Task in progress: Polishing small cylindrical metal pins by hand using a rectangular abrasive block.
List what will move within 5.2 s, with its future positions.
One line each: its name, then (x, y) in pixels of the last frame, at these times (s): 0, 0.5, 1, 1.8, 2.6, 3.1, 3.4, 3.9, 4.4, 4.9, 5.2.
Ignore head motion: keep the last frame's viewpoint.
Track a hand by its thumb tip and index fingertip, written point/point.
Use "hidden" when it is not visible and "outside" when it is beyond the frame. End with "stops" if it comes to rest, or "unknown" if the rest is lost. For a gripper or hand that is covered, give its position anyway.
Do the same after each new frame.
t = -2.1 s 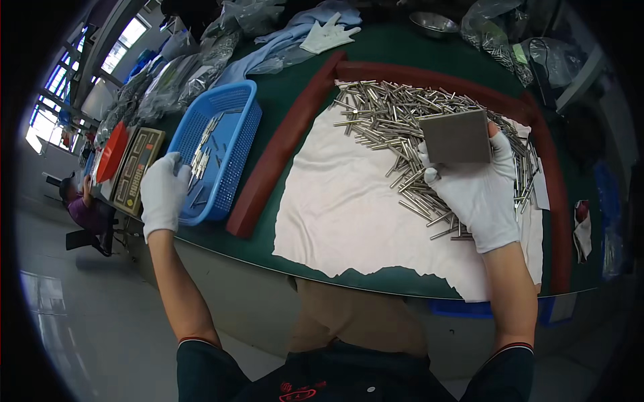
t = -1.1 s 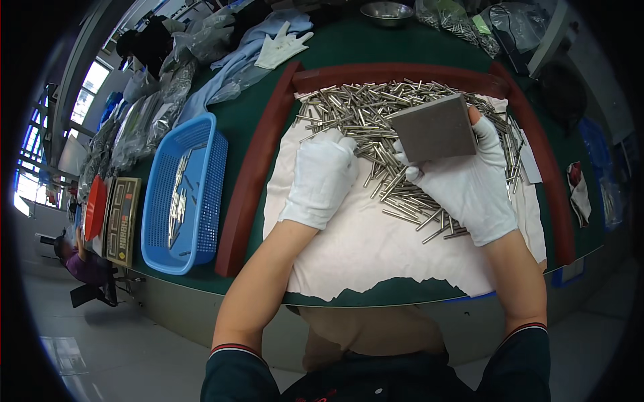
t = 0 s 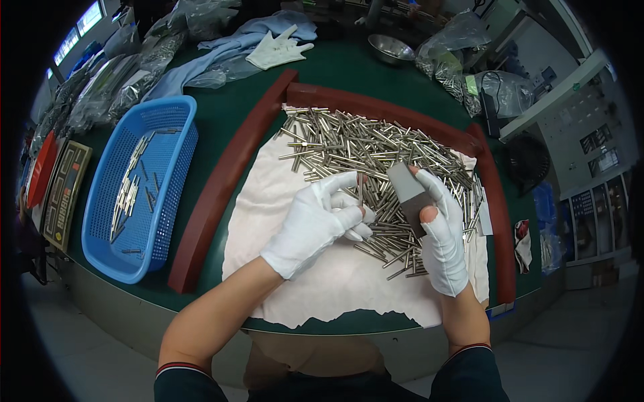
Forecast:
gray rectangular abrasive block: (411, 196) (418, 189) (419, 190) (394, 201) (394, 210) (388, 218) (392, 211) (388, 216) (392, 203) (396, 202) (402, 200)
small cylindrical metal pin: (360, 191) (359, 197) (361, 197) (364, 189) (363, 189) (365, 190) (366, 190) (368, 194) (371, 197) stops
left hand: (355, 212)/(357, 182) (360, 209)/(364, 188) (365, 216)/(367, 188) (362, 215)/(356, 160) (359, 215)/(360, 164) (349, 211)/(372, 169) (352, 212)/(360, 165) (352, 215)/(366, 169) (353, 224)/(371, 173) stops
right hand: (426, 208)/(407, 171) (436, 195)/(415, 166) (437, 194)/(416, 165) (387, 224)/(399, 178) (385, 240)/(396, 185) (384, 251)/(389, 190) (385, 241)/(395, 185) (374, 248)/(394, 188) (375, 236)/(403, 179) (373, 235)/(408, 177) (379, 229)/(414, 178)

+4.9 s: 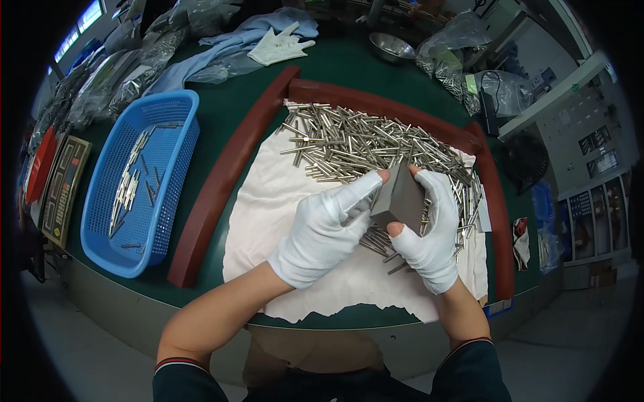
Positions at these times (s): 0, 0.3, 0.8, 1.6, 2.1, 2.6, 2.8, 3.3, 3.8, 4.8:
gray rectangular abrasive block: (399, 197) (405, 196) (394, 199) (393, 210) (396, 205) (408, 188) (400, 192) (391, 202) (394, 202) (396, 197)
small cylindrical metal pin: (377, 195) (379, 191) (373, 192) hidden hidden (367, 186) (367, 186) (371, 191) stops
left hand: (362, 211)/(381, 169) (362, 213)/(377, 169) (359, 214)/(373, 166) (362, 209)/(384, 178) (362, 208)/(387, 177) (371, 212)/(361, 165) (370, 214)/(361, 168) (367, 214)/(373, 168) stops
right hand: (376, 229)/(410, 173) (381, 223)/(416, 174) (370, 231)/(406, 178) (368, 247)/(408, 183) (375, 243)/(405, 183) (399, 201)/(415, 171) (388, 207)/(405, 174) (378, 227)/(397, 182) (375, 229)/(405, 179) (380, 220)/(405, 176)

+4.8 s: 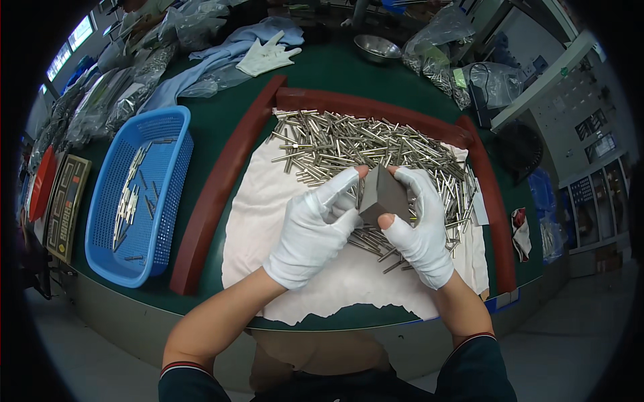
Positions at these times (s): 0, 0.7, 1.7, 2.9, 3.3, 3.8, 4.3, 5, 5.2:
gray rectangular abrasive block: (383, 196) (392, 185) (388, 194) (391, 189) (392, 198) (381, 216) (379, 219) (381, 216) (385, 213)
left hand: (349, 216)/(360, 170) (358, 216)/(353, 171) (355, 221)/(360, 173) (357, 216)/(357, 168) (353, 215)/(357, 168) (347, 214)/(364, 172) (346, 212)/(369, 178) (349, 210)/(373, 182) (348, 210)/(373, 182)
right hand: (368, 220)/(391, 174) (375, 203)/(397, 169) (373, 215)/(389, 177) (368, 216)/(401, 171) (369, 224)/(409, 170) (360, 247)/(395, 182) (357, 250)/(394, 185) (357, 252)/(399, 183) (357, 251)/(400, 181)

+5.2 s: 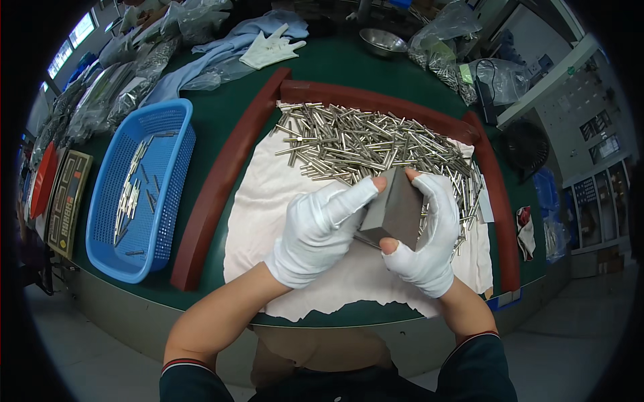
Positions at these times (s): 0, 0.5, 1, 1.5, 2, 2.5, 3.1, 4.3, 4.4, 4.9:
gray rectangular abrasive block: (391, 209) (389, 213) (389, 215) (388, 216) (388, 224) (382, 224) (422, 185) (410, 185) (406, 187) (393, 195)
left hand: (354, 205)/(380, 177) (352, 206)/(379, 174) (351, 206)/(381, 174) (350, 206)/(378, 172) (348, 205)/(369, 164) (348, 207)/(369, 167) (365, 209)/(359, 165) stops
right hand: (362, 247)/(407, 177) (360, 256)/(401, 182) (362, 260)/(401, 184) (363, 259)/(401, 184) (361, 265)/(399, 186) (358, 265)/(395, 185) (418, 199)/(426, 159) (402, 202)/(419, 159) (393, 208)/(416, 161) (374, 221)/(404, 170)

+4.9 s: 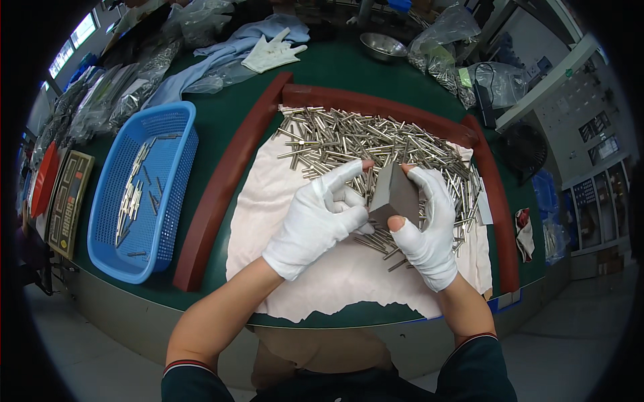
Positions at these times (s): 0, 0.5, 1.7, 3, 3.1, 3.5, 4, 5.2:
gray rectangular abrasive block: (393, 197) (389, 202) (397, 190) (406, 183) (400, 188) (402, 191) (416, 192) (383, 209)
left hand: (360, 211)/(359, 164) (354, 209)/(366, 163) (359, 209)/(363, 164) (357, 207)/(355, 176) (356, 210)/(355, 180) (353, 215)/(361, 196) (348, 206)/(350, 204) (355, 198)/(350, 192)
right hand: (375, 222)/(404, 172) (371, 230)/(400, 176) (377, 214)/(408, 168) (389, 206)/(424, 157) (380, 216)/(420, 157) (387, 229)/(411, 154) (434, 226)/(409, 155) (369, 243)/(392, 173)

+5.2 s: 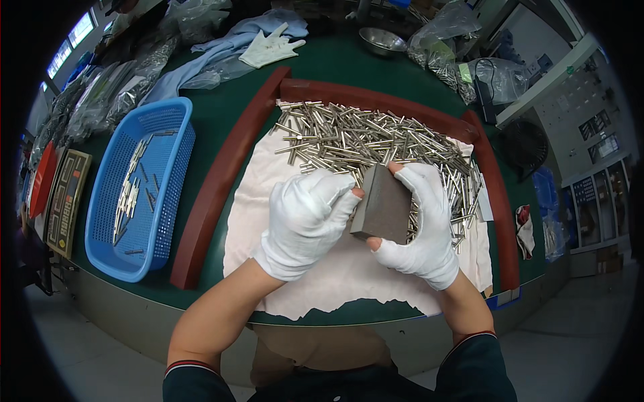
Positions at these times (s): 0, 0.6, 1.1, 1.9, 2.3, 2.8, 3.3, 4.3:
gray rectangular abrasive block: (382, 204) (388, 218) (381, 222) (391, 211) (384, 208) (385, 205) (384, 200) (385, 194)
left hand: (354, 193)/(348, 187) (352, 190)/(342, 188) (347, 187)/(343, 192) (353, 191)/(347, 195) (346, 181)/(341, 197) (349, 186)/(343, 200) stops
right hand: (368, 240)/(392, 167) (373, 251)/(388, 172) (374, 255)/(382, 178) (380, 255)/(385, 181) (373, 246)/(389, 173) (371, 239)/(387, 174) (371, 240)/(385, 178) (368, 223)/(393, 172)

